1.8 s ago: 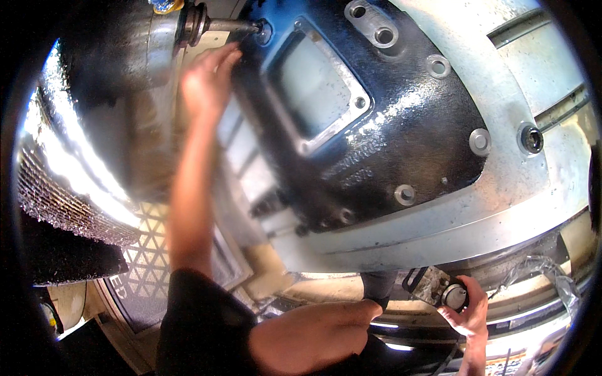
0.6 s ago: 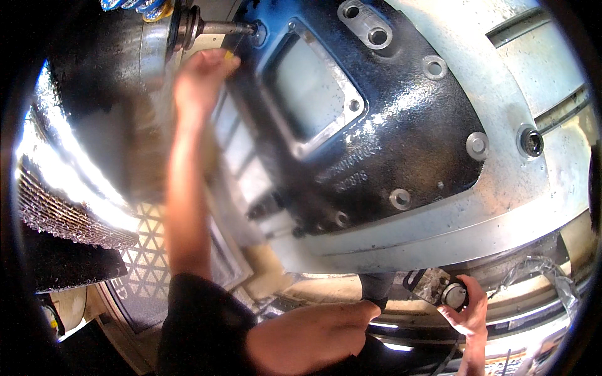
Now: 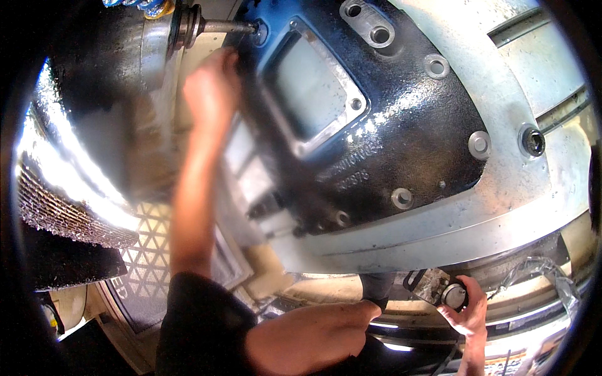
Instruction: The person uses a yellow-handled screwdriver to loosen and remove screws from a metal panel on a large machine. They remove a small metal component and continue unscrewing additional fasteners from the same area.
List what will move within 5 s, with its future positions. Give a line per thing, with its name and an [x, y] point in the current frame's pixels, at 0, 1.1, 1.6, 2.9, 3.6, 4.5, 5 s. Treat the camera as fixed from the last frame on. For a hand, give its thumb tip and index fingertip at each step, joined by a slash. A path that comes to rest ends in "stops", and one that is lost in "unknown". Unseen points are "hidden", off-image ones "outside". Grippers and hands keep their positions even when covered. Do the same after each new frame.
metal boring bar tool holder: [219, 26] [219, 26] [220, 28] [229, 25] [232, 25] [223, 27] [223, 27]
left hand: [233, 54]/[227, 50] [225, 51]/[229, 51] [194, 20]/[206, 8] [205, 10]/[212, 11] [209, 11]/[216, 12] [243, 68]/[231, 53] [230, 60]/[230, 52]

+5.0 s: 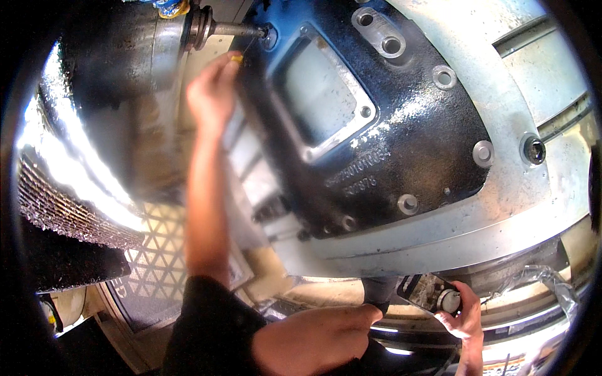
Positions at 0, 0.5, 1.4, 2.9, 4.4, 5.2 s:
left hand: [233, 63]/[233, 55] [231, 54]/[237, 49] [232, 56]/[238, 50] [233, 50]/[236, 44] [202, 12]/[208, 15] [204, 15]/[212, 16]

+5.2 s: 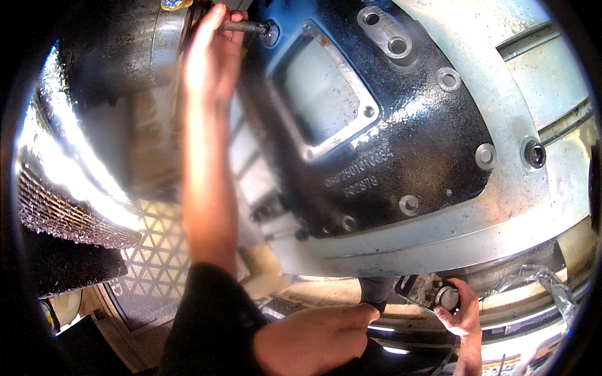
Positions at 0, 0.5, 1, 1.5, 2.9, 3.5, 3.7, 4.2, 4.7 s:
handheld control pendant with dial: [429, 292] [429, 292] [429, 292] [430, 292] [430, 293] [429, 296] [423, 310] [502, 318] hidden
left hand: [209, 10]/[217, 12] [211, 9]/[216, 11] [214, 10]/[222, 10] [210, 8]/[215, 10] [222, 48]/[224, 36] [246, 51]/[237, 39] [244, 56]/[235, 45] [184, 120]/[174, 111] [249, 264]/[227, 246]
right hand: [431, 310]/[450, 284] [432, 311]/[451, 283] [432, 312]/[450, 283] [430, 314]/[451, 283] [431, 315]/[451, 284] [430, 318]/[449, 286] [426, 331]/[445, 298] [472, 367]/[522, 314] unknown

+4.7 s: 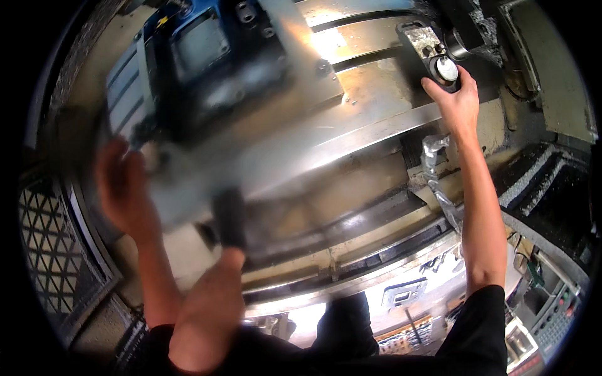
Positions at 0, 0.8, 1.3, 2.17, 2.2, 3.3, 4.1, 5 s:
handheld control pendant with dial: [430, 53] [414, 49] [409, 50] [416, 45] stops
left hand: [129, 158]/[117, 141] [108, 254]/[93, 242] [137, 190]/[128, 172] [161, 29]/[165, 19] [161, 28]/[164, 19] [159, 21]/[163, 20] outside outside
right hand: [429, 80]/[457, 68] [425, 64]/[438, 49] [421, 61]/[437, 43] [414, 69]/[428, 50] [400, 70]/[414, 50] [174, 26]/[178, 30] [179, 26]/[182, 33] [180, 27]/[186, 32]

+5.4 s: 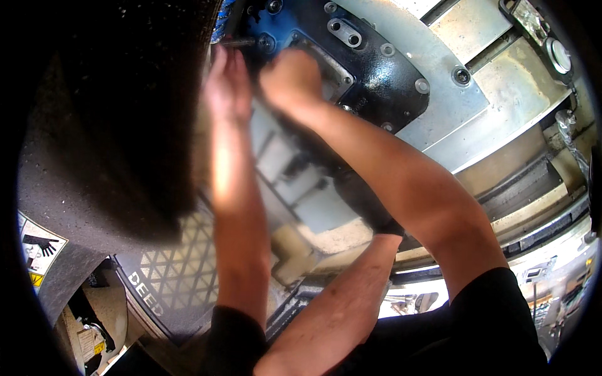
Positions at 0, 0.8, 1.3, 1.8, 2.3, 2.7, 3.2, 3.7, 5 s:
left hand: [215, 48]/[216, 38] [214, 52]/[216, 38] [214, 50]/[218, 37] [214, 50]/[218, 36] [214, 50]/[218, 37] [213, 51]/[219, 37] [215, 51]/[219, 37] [221, 49]/[230, 41] [254, 46]/[260, 46]
right hand: [268, 67]/[277, 67] [264, 60]/[268, 61] [267, 58]/[271, 59] [266, 58]/[272, 58] [258, 56]/[260, 60] [257, 55]/[257, 60] [257, 57]/[263, 53] [265, 53]/[260, 53] [261, 58]/[266, 66]

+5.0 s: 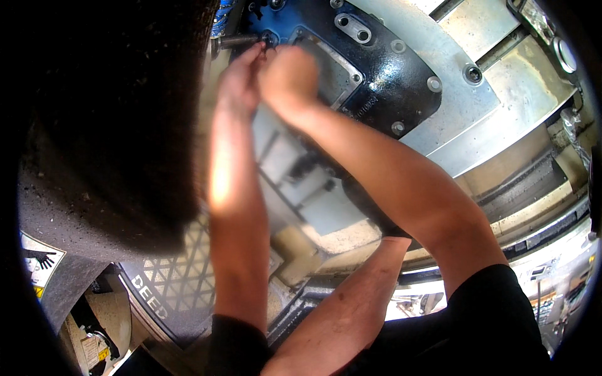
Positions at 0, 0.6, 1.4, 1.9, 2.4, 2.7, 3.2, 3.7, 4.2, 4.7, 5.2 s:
yellow-handled screwdriver: hidden [272, 56] [266, 57] [271, 60] [272, 49] [272, 42] [273, 32] hidden hidden hidden hidden
left hand: [257, 44]/[263, 43] [256, 43]/[263, 43] [255, 44]/[262, 42] [260, 49]/[266, 46] [225, 33]/[220, 34] [221, 34]/[217, 33] [218, 43]/[215, 34] [220, 45]/[219, 34] stops
right hand: [265, 55]/[270, 64] [269, 56]/[278, 61] [265, 59]/[273, 65] [275, 61]/[279, 69] [277, 37]/[279, 38] [278, 32]/[279, 30] [280, 37]/[281, 33] [279, 37]/[281, 35] [275, 43]/[276, 43] [274, 47]/[272, 46] [274, 49]/[274, 45]

